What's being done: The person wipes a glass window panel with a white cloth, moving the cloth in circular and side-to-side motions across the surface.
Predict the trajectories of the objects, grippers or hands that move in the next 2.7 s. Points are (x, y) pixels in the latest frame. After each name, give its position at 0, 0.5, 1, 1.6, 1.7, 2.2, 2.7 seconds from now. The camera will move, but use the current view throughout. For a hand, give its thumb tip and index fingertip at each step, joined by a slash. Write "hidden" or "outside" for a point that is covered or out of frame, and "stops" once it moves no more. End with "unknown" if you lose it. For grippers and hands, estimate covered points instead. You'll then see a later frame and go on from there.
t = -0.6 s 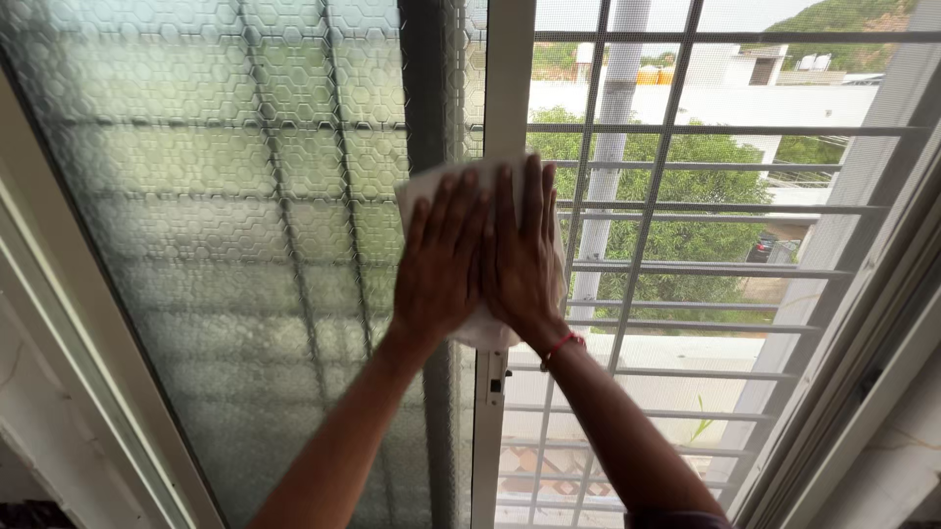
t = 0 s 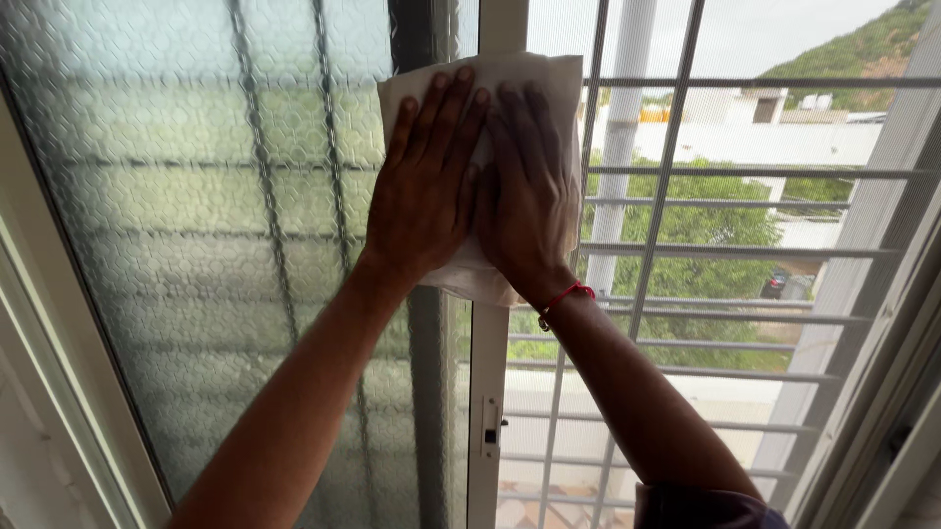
white cloth: (481, 176) (480, 72) outside (477, 8) (479, 13) (480, 41) (477, 72)
left hand: (480, 161)/(479, 93) (475, 39)/outside outside outside outside (478, 7)/outside (479, 40)/outside
right hand: (486, 159)/(491, 109) (494, 34)/outside outside outside outside (498, 8)/outside (495, 38)/outside

